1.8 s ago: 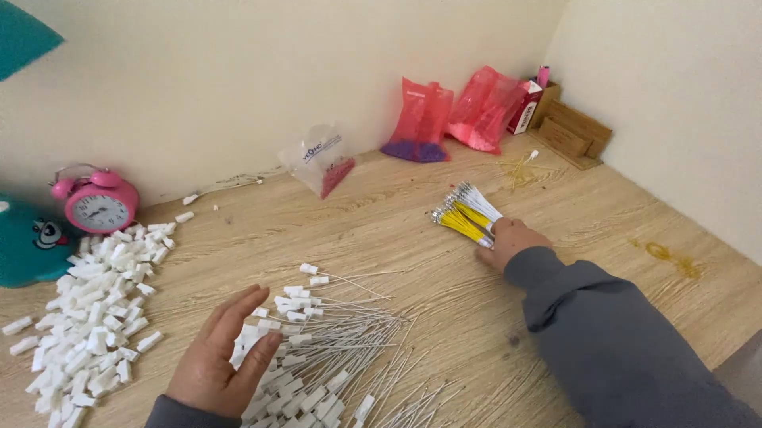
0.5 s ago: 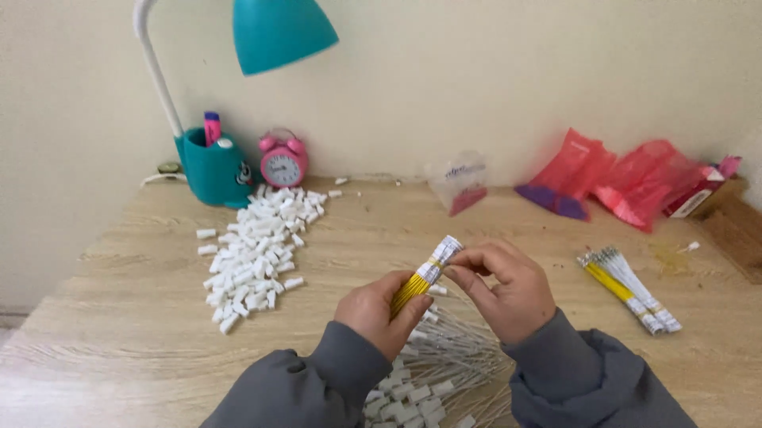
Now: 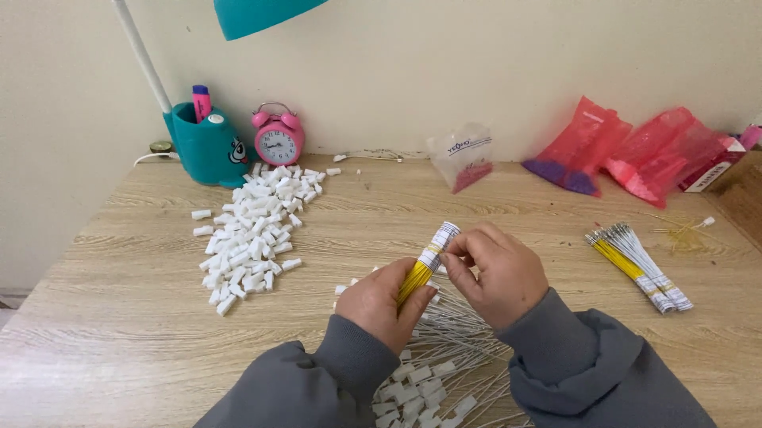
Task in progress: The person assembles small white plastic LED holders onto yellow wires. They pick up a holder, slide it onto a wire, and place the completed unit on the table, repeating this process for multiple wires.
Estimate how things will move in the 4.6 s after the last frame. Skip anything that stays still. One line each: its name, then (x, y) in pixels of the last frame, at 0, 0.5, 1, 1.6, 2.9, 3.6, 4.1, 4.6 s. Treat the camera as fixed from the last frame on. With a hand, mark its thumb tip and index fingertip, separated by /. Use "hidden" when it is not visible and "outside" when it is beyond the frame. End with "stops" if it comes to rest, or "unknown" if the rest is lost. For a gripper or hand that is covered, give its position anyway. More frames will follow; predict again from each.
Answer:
bundle of yellow wires: (414, 279) (400, 264) (391, 257) (384, 268) (413, 319) (401, 290) (331, 267) (369, 276)
white printed paper wrapper: (438, 245) (429, 244) (423, 232) (403, 221) (466, 318) (440, 274) (353, 216) (393, 244)
thin rubber band: (436, 248) (426, 247) (434, 241) (423, 237) (477, 277) (503, 219) hidden hidden
left hand: (431, 290)/(419, 260) (405, 273)/(398, 249) (397, 265)/(406, 244) (382, 255)/(401, 242) (429, 335)/(445, 314) (412, 301)/(423, 302) (336, 252)/(362, 240) (371, 278)/(390, 262)
right hand: (447, 256)/(452, 256) (433, 277)/(442, 262) (459, 262)/(456, 254) (445, 251)/(441, 248) (485, 237)/(475, 216) (513, 218)/(507, 218) (578, 218)/(577, 224) outside

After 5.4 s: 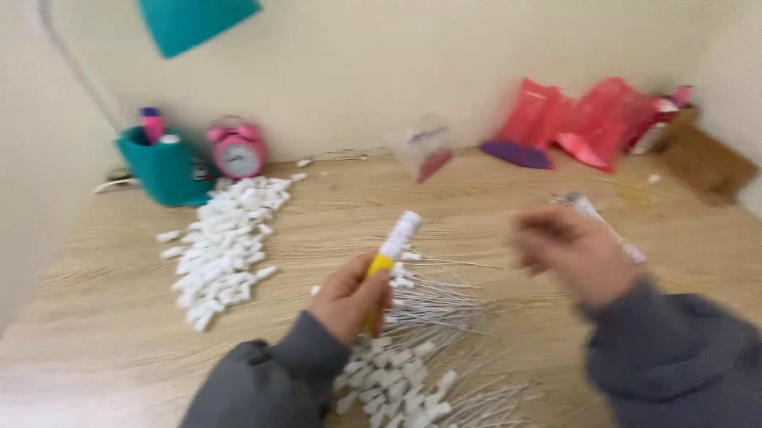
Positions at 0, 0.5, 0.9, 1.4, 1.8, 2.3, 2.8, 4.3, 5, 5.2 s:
bundle of yellow wires: (380, 271) (395, 299) (393, 276) (433, 350) (420, 311) (425, 357) (430, 268) (422, 303) (509, 252) (466, 277)
white printed paper wrapper: (400, 235) (421, 244) (421, 243) (515, 249) hidden hidden hidden hidden hidden hidden
left hand: (385, 275)/(393, 266) (394, 277)/(408, 288) (399, 277)/(399, 278) (420, 358)/(422, 360) (420, 326)/(416, 326) (437, 383)/(417, 292) (366, 261)/(347, 230) (407, 271)/(413, 269) (391, 269)/(389, 260) (414, 274)/(412, 265)
right hand: (522, 239)/(519, 225) (436, 252)/(417, 234) (445, 254)/(428, 226) (516, 259)/(531, 231) unknown

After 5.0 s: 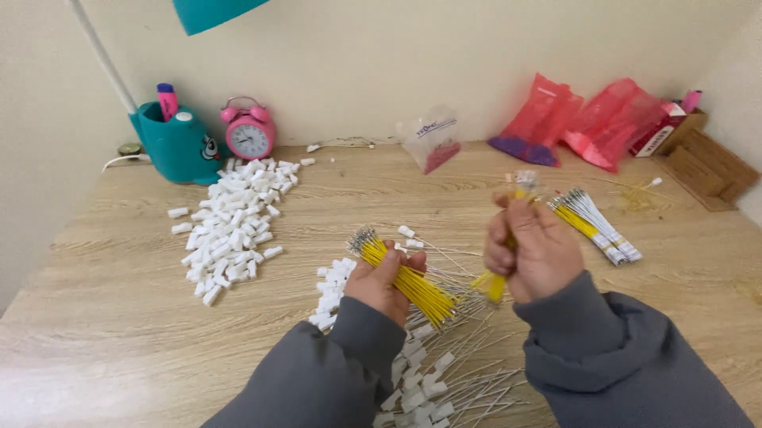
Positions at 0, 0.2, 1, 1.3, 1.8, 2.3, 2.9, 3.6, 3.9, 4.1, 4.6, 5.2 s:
bundle of yellow wires: (510, 238) (466, 261) (446, 290) (525, 226) (534, 178) (386, 214) (387, 195) (433, 184) (440, 203) (436, 207) (416, 217) (414, 220)
split-off bunch of yellow wires: (405, 278) (414, 284) (423, 282) (525, 229) (530, 234) stops
white LED holder with wire: (406, 231) (406, 231) (406, 231) (406, 231) (406, 231) (406, 231) (406, 231) (406, 231) (406, 231) (401, 231) (390, 232) (375, 233)
left hand: (393, 253)/(390, 244) (415, 257)/(413, 249) (416, 258)/(430, 243) (407, 245)/(397, 224) (386, 238)/(393, 225) (329, 221)/(373, 216) (273, 197)/(300, 186) (302, 203)/(321, 195) (396, 231)/(405, 224) (407, 253)/(423, 231) (395, 280)/(401, 267) (384, 238)/(382, 231)
right hand: (516, 193)/(496, 199) (466, 217)/(452, 227) (432, 305)/(442, 301) (521, 239)/(534, 237) (511, 164)/(505, 167) (382, 180)/(376, 168) (373, 201)/(371, 192) (415, 181)/(424, 192) (427, 206)/(437, 217) (425, 204)/(426, 216) (403, 221)/(406, 231) (396, 224)/(400, 227)

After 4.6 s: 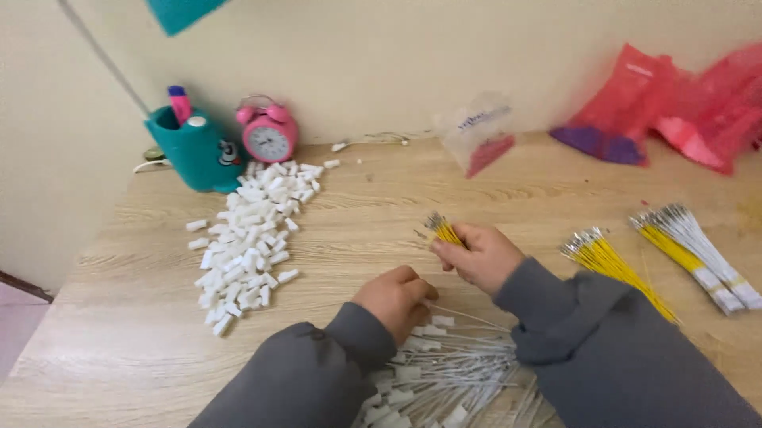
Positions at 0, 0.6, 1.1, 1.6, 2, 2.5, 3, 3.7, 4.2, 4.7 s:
bundle of yellow wires: (454, 239) (450, 246) (450, 246) (455, 247) (455, 247) (452, 251) (450, 261) (452, 251) (460, 244) (459, 246)
white LED holder with wire: (419, 259) (403, 260) (403, 259) (403, 257) (404, 256) (405, 260) (405, 260) (403, 260) (399, 257) (399, 256)
left hand: (426, 310)/(434, 295) (413, 265)/(411, 254) (398, 259)/(404, 250) (395, 259)/(402, 248) (395, 256)/(403, 246) (394, 256)/(401, 249) (395, 257)/(403, 251) (394, 256)/(401, 251) (389, 253)/(396, 248) (387, 251)/(394, 248)
right hand: (437, 244)/(441, 255) (427, 251)/(433, 253) (436, 251)/(442, 252) (440, 257)/(440, 247) (438, 257)/(440, 247) (433, 256)/(439, 253) (434, 270)/(432, 259) (435, 261)/(443, 256) (440, 249)/(448, 252) (439, 253)/(449, 253)

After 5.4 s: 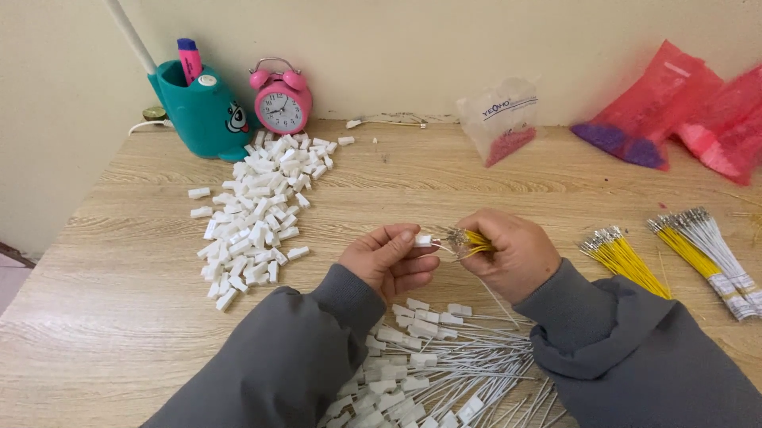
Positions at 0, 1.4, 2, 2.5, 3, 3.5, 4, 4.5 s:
bundle of yellow wires: (480, 243) (479, 234) (584, 193) (531, 204) (514, 217) (483, 233) (509, 216) (502, 216)
white LED holder with wire: (423, 240) (428, 237) (402, 208) stops
white LED holder with wire: hidden hidden hidden hidden hidden hidden (456, 307) (447, 283)
left hand: (409, 235)/(417, 232) (420, 233)/(420, 227) (401, 216)/(393, 190) (432, 204)/(450, 221) (351, 139)/(383, 133) (401, 202)/(411, 194) (460, 312)/(459, 296) (448, 281)/(452, 268)
right hand: (462, 249)/(454, 232) (454, 239)/(462, 235) (601, 140)/(569, 146) (525, 188)/(493, 189) (496, 198)/(482, 215) (454, 237)/(458, 252) (474, 223)/(475, 214) (476, 225)/(473, 222)

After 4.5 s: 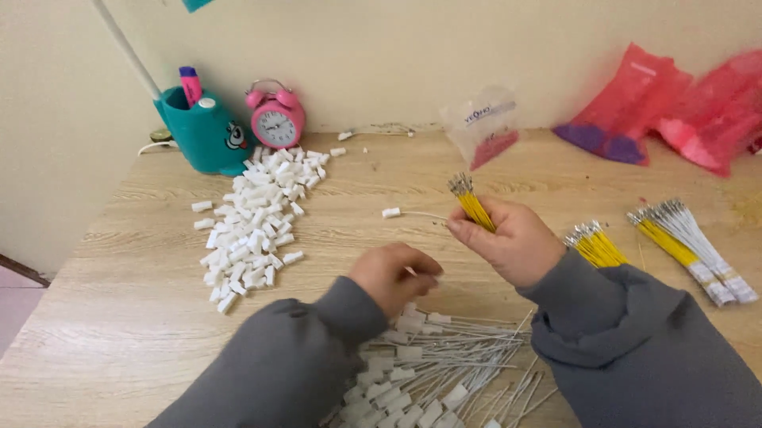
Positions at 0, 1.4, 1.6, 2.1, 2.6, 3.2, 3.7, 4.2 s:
bundle of yellow wires: (479, 214) (452, 241) (451, 240) (458, 233) (458, 233) (446, 243) (455, 227) (521, 173)
white LED holder with wire: (433, 281) (410, 256) (409, 261) (405, 253) (404, 251) (408, 254) (409, 247) (380, 229)
left hand: (434, 279)/(438, 267) (411, 255)/(414, 249) (408, 253)/(410, 253) (398, 251)/(407, 244) (394, 249)/(405, 241) (399, 250)/(407, 244) (402, 242)/(404, 236) (406, 280)/(407, 254)
right hand: (455, 224)/(453, 221) (434, 253)/(433, 253) (436, 252)/(436, 253) (442, 246)/(443, 244) (444, 245)/(443, 241) (432, 254)/(433, 248) (442, 236)/(443, 238) (501, 171)/(516, 199)

